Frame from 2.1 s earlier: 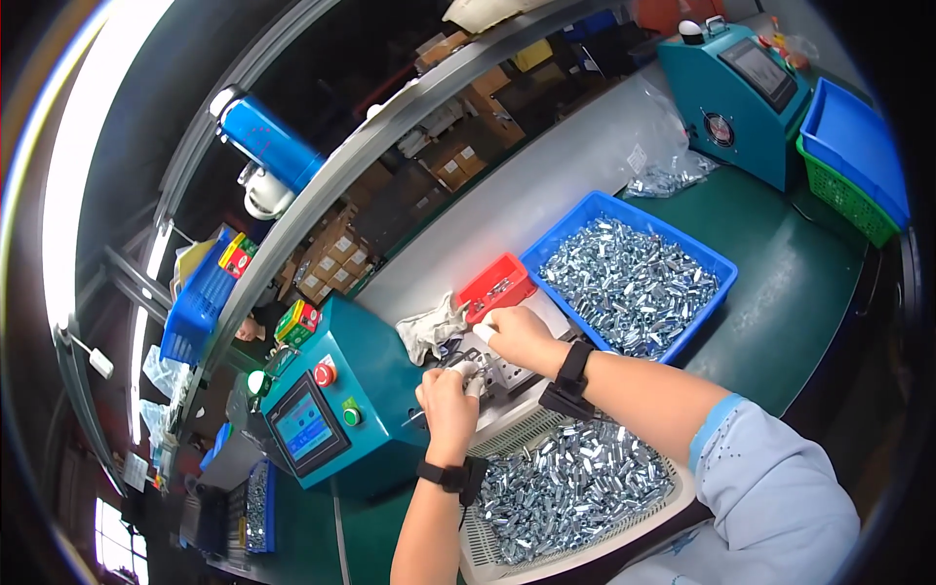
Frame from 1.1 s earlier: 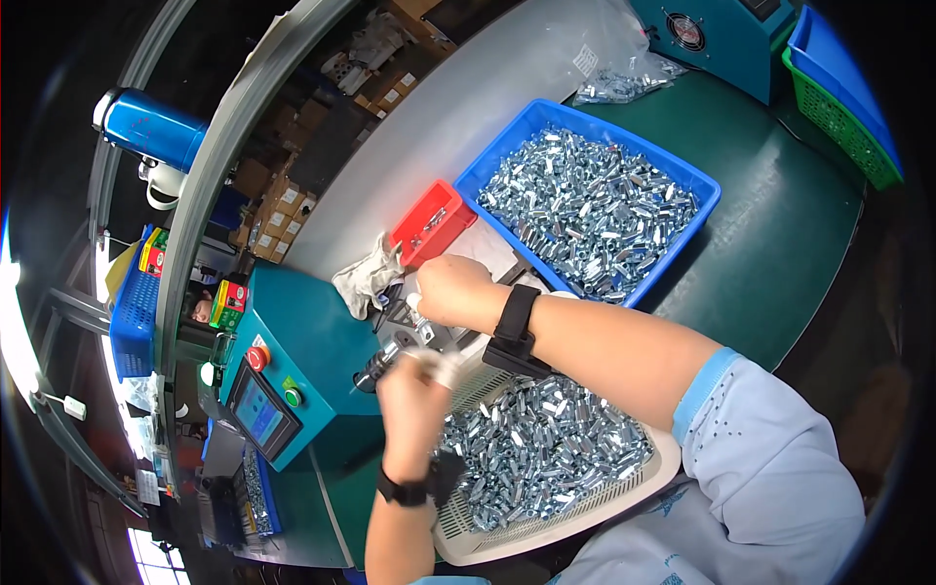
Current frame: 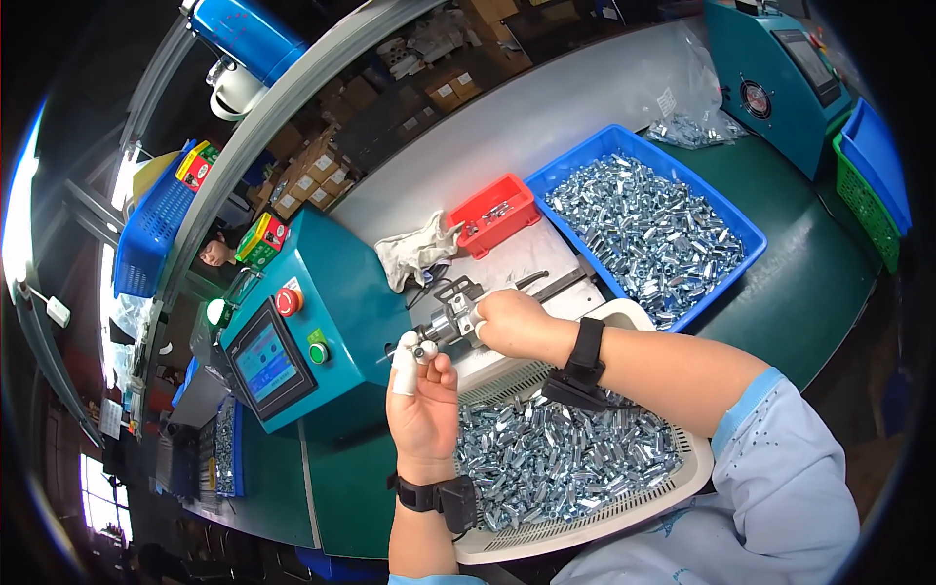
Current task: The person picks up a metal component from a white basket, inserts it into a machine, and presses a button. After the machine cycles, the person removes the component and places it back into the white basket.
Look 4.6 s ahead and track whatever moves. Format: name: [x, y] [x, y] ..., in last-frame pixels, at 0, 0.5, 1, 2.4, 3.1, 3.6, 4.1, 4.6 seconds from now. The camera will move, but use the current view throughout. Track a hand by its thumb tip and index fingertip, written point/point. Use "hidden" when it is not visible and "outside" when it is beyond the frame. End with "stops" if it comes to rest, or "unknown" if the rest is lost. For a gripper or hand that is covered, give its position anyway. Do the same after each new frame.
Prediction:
small silver metal component: [420, 352] [434, 357] [441, 355] [435, 383] [427, 382] [432, 386] stops
metal sliding fixture with clamp: [471, 307] [471, 306] [469, 303] [489, 298] stops
left hand: [405, 355]/[412, 335] [419, 359]/[429, 344] [427, 359]/[432, 340] [418, 366]/[435, 340] [407, 373]/[426, 362] [418, 384]/[428, 373] stops
right hand: [486, 329]/[485, 329] [488, 319]/[492, 315] [487, 313]/[495, 307] [427, 368]/[428, 366] [434, 373]/[418, 363] [437, 373]/[425, 367] stops

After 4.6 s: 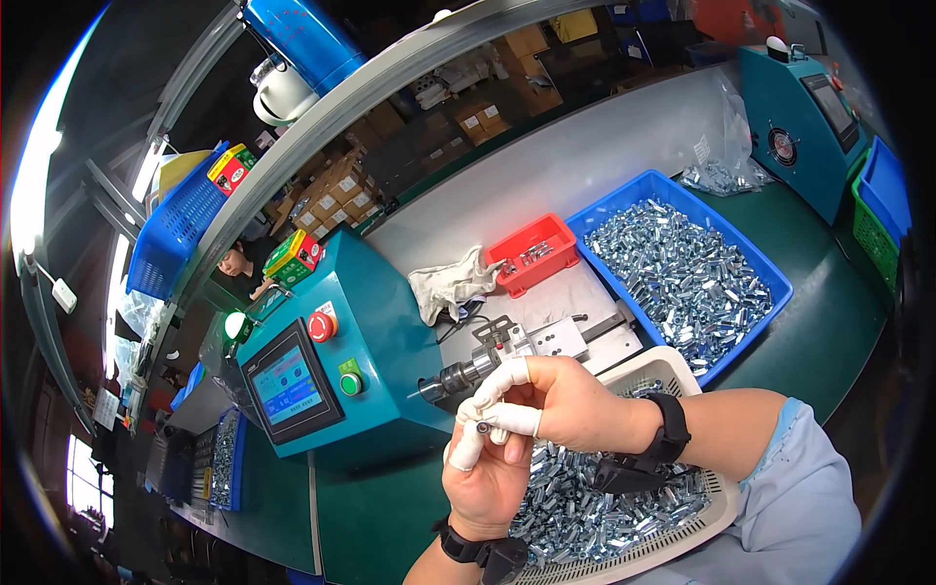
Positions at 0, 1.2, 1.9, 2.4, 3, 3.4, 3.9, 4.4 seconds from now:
small silver metal component: [484, 427] [495, 416] [501, 356] hidden hidden hidden hidden hidden
small silver metal component: hidden hidden hidden hidden hidden [574, 438] [482, 422] [485, 435]
metal sliding fixture with clamp: [537, 338] [516, 348] [518, 351] [503, 346] [488, 340] [506, 344] stops
left hand: [471, 424]/[484, 414] [481, 418]/[487, 411] [513, 358]/[506, 345] [488, 355]/[482, 349] [568, 454]/[552, 448] [561, 450]/[548, 448] [471, 427]/[487, 419] [471, 444]/[489, 430]
right hand: [493, 414]/[479, 406] [504, 343]/[496, 340] [509, 315]/[505, 306] [508, 320]/[499, 310] [515, 350]/[518, 346] [527, 365]/[522, 364] stops

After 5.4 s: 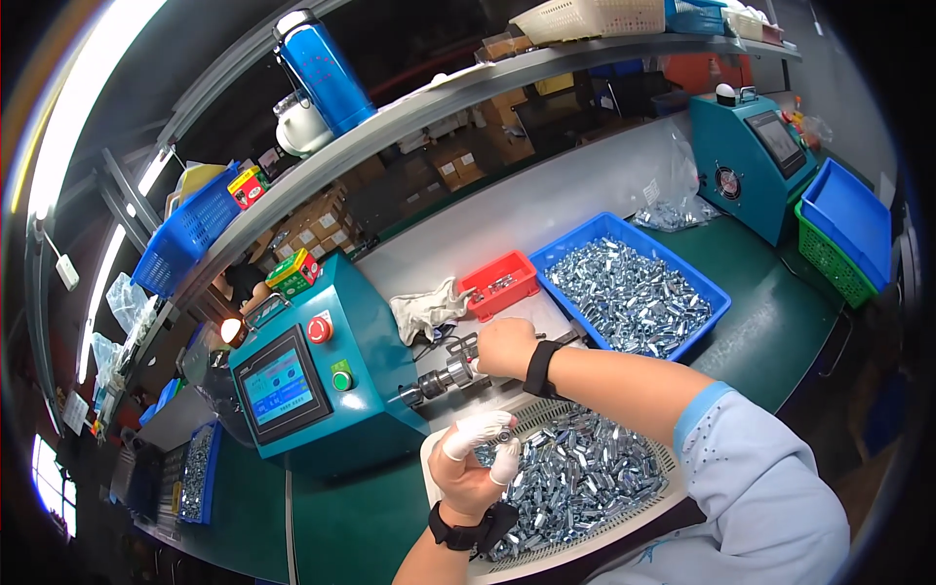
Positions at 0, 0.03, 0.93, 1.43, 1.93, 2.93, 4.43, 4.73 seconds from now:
small silver metal component: [505, 436] [501, 435] [453, 380] hidden hidden hidden hidden hidden
left hand: [510, 442]/[495, 428] [508, 441]/[493, 428] [456, 394]/[446, 384] [471, 364]/[466, 356] [467, 366]/[464, 357] [522, 436]/[511, 431] [529, 443]/[524, 432] [535, 433]/[527, 423]
right hand: [483, 364]/[493, 353] [482, 362]/[493, 351] [476, 342]/[487, 343] [548, 279]/[549, 275] [607, 310]/[599, 306] [510, 369]/[511, 365] [490, 380]/[479, 378] [490, 376]/[483, 379]

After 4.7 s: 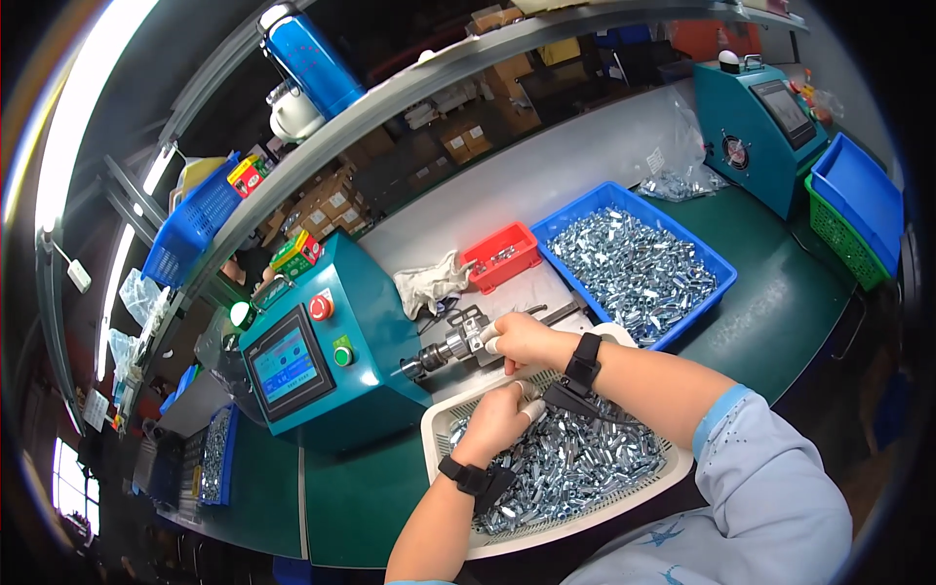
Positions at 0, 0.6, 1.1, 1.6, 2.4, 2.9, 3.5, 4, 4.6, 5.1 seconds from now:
small silver metal component: hidden hidden hidden [512, 389] [463, 322] hidden hidden hidden hidden hidden
small silver metal component: hidden hidden hidden hidden hidden hidden [489, 384] [454, 355] [450, 354] [506, 389]
left hand: [538, 407]/[531, 397] [543, 410]/[537, 399] [544, 412]/[540, 402] [522, 403]/[517, 390] [465, 337]/[461, 333] [522, 378]/[507, 376] [494, 393]/[486, 388] [460, 362]/[450, 346] [457, 362]/[447, 346] [509, 401]/[496, 382]
right hand: [494, 349]/[488, 352] [480, 332]/[491, 322] [556, 260]/[559, 261] [485, 296]/[495, 306] [491, 305]/[493, 305] [498, 312]/[498, 313] [494, 346]/[494, 347] [495, 351]/[493, 353] [498, 347]/[497, 347] [489, 338]/[508, 333]

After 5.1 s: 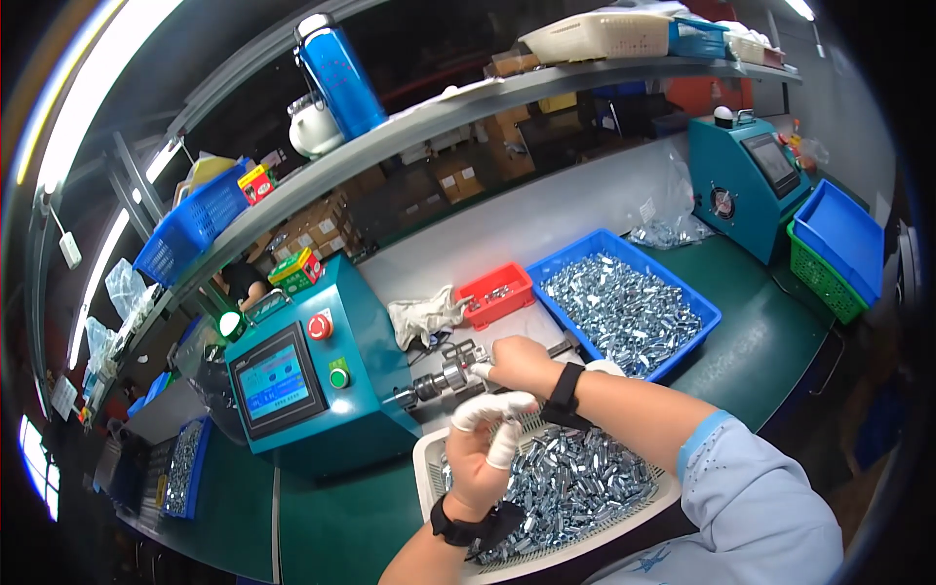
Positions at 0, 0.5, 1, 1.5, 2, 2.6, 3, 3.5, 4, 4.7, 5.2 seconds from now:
small silver metal component: [510, 414] [518, 424] [512, 420] [469, 414] [461, 412] [451, 410] [453, 402] [455, 403] [492, 407] [497, 410] [557, 440]
left hand: [513, 425]/[501, 407] [524, 436]/[517, 416] [519, 430]/[511, 412] [482, 419]/[465, 405] [466, 419]/[441, 404] [467, 413]/[444, 406] [467, 408]/[447, 401] [468, 410]/[448, 403] [500, 416]/[487, 395] [506, 422]/[494, 404] [559, 446]/[552, 425]
right hand: [481, 370]/[498, 367] [505, 335]/[510, 328] [509, 311]/[528, 313] [455, 358]/[452, 376] [460, 404]/[458, 399] [462, 392]/[454, 397] [459, 388]/[451, 395] [459, 385]/[451, 395] [462, 379]/[460, 398] [465, 379]/[461, 398] [458, 391]/[464, 397]

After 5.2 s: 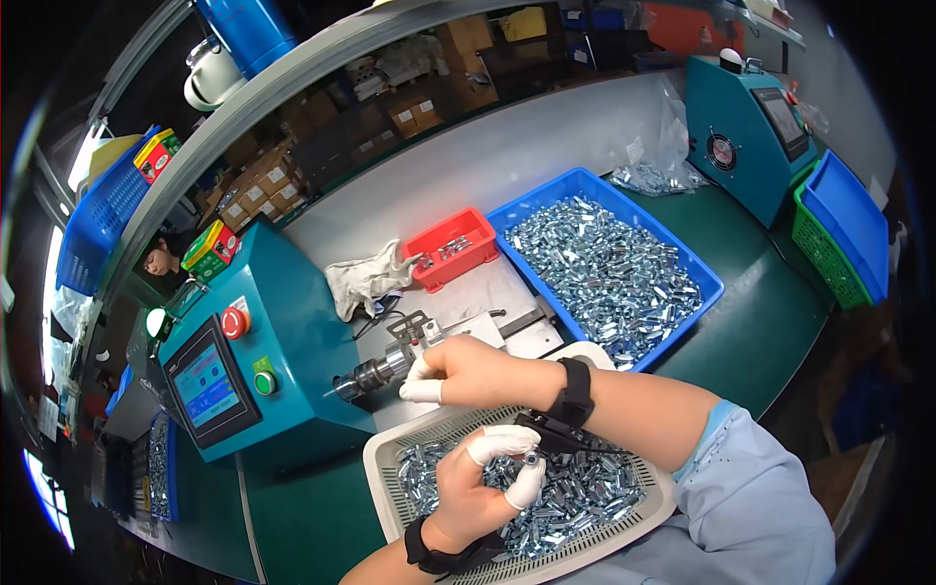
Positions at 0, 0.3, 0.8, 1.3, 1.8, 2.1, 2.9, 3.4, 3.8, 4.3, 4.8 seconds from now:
small silver metal component: [531, 458] [536, 459] [533, 452] [541, 458] [554, 466] [551, 466] [551, 466] [551, 466] [553, 465] [531, 456] [482, 438]
left hand: [533, 462]/[524, 441] [534, 469]/[529, 446] [534, 459]/[530, 437] [537, 464]/[533, 445] [553, 472]/[551, 452] [553, 473]/[548, 453] unknown
right hand: [407, 390]/[416, 391] [412, 414]/[418, 406] [418, 426]/[423, 416] [423, 428]/[423, 421] [415, 435]/[419, 424] [413, 436]/[418, 424] [414, 436]/[422, 422] [414, 436]/[421, 424] [416, 435]/[424, 423] [420, 430]/[417, 422] [427, 431]/[425, 421]

